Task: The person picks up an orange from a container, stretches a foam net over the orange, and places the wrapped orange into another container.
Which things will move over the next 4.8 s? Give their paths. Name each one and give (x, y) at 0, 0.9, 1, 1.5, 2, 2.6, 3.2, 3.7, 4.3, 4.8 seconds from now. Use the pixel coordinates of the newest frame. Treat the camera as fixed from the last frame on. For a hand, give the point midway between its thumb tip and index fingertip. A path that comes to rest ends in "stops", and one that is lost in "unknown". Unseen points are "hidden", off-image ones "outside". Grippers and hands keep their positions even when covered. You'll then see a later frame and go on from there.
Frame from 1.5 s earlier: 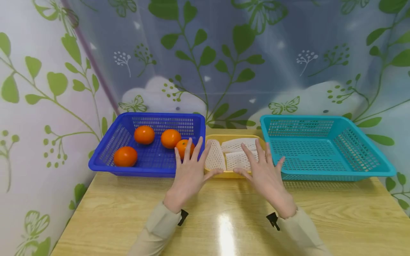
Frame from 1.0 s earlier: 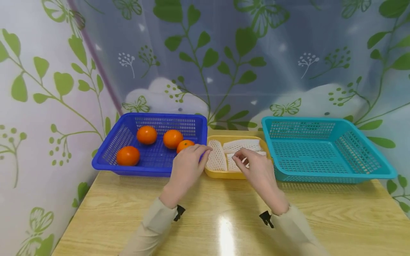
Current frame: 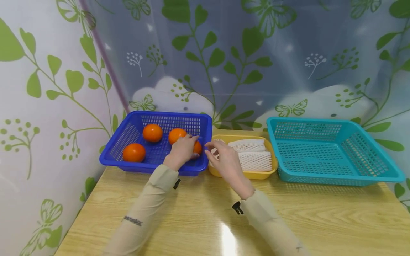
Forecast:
orange: (193, 148) (190, 138) (190, 136) (193, 138) (202, 142) (235, 162) (236, 180) (236, 190) (237, 193) (236, 194)
left hand: (199, 144) (192, 136) (191, 134) (194, 133) (202, 137) (233, 158) (235, 177) (236, 187) stops
right hand: (206, 147) (203, 145) (203, 143) (200, 140) (203, 141) (236, 162) (238, 177) (236, 186) (236, 189) (243, 170)

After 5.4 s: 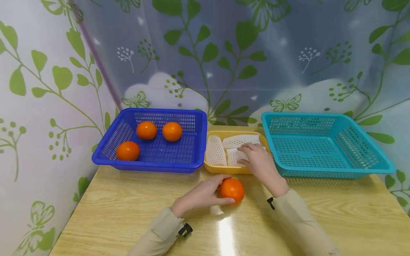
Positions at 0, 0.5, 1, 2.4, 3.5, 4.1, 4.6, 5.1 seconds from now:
white foam net: (242, 156) (241, 158) (242, 152) (244, 159) (236, 161) (238, 162) (234, 179) (235, 189)
left hand: (231, 185) (231, 185) (232, 185) (229, 156) (226, 157) (226, 158) (224, 166) (222, 175)
right hand: (236, 154) (238, 152) (241, 144) (247, 145) (234, 159) (238, 156) (243, 165) (244, 177)

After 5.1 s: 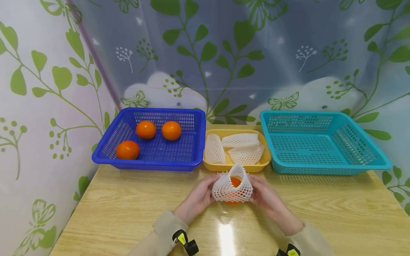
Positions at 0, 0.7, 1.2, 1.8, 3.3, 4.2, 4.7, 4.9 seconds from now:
orange: (233, 191) (232, 191) (232, 181) (232, 184) (235, 178) (238, 167) stops
white foam net: (233, 186) (232, 188) (232, 180) (232, 183) (235, 181) (237, 169) stops
left hand: (221, 173) (220, 176) (219, 165) (223, 163) (230, 162) (226, 152) stops
right hand: (243, 175) (239, 180) (238, 168) (236, 167) (242, 163) (238, 163) stops

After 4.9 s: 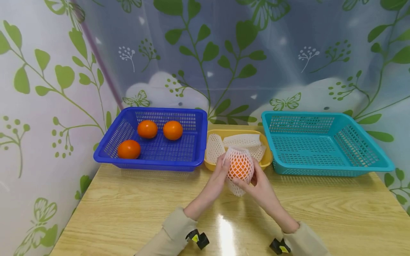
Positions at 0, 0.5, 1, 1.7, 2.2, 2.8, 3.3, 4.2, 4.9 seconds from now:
orange: (239, 167) (269, 139) (293, 138) (285, 149) (285, 149) (285, 151) stops
orange: (129, 150) (129, 150) (129, 150) (129, 150) (129, 150) (131, 150) (131, 149) (174, 129) (228, 148)
white foam net: (239, 169) (268, 141) (292, 140) (283, 149) (283, 148) (285, 150) stops
left hand: (228, 154) (227, 152) (214, 148) (202, 145) (163, 129) (142, 137) (141, 146) (181, 127) (233, 145)
right hand: (238, 163) (265, 136) (288, 136) (279, 146) (277, 144) (277, 142) (276, 143) (246, 139) (227, 148)

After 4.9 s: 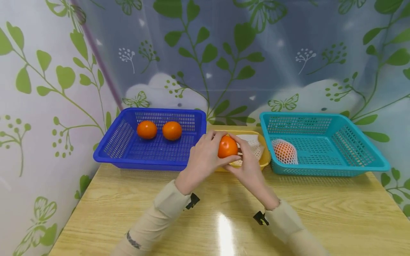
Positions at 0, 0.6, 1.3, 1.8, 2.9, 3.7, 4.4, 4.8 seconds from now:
orange: (226, 148) (232, 174) (227, 188) stops
white foam net: (246, 140) (246, 140) (246, 140) (246, 140) (239, 135) (240, 129) (230, 143) (241, 157)
left hand: (231, 145) (230, 169) (226, 183) (226, 182) (227, 183) (226, 156) (218, 145) (229, 151)
right hand: (225, 148) (231, 172) (227, 185) (229, 175) (244, 140) (245, 139) (239, 153) unknown

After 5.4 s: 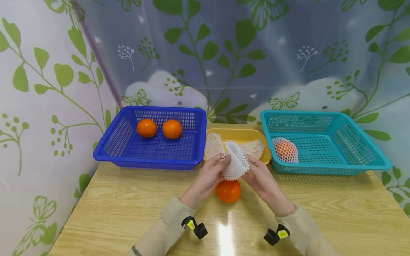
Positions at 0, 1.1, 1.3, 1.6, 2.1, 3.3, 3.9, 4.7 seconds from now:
orange: (228, 190) (228, 190) (228, 190) (227, 190) (227, 181) (228, 178) (231, 178) (229, 170)
white foam net: (235, 161) (228, 184) (227, 187) (227, 189) (227, 180) (229, 180) (231, 179) (229, 173)
left hand: (231, 155) (217, 171) (216, 172) (215, 176) (215, 167) (222, 166) (223, 160) (221, 159)
right hand: (236, 155) (238, 175) (237, 177) (236, 180) (236, 169) (237, 164) (241, 165) (232, 166)

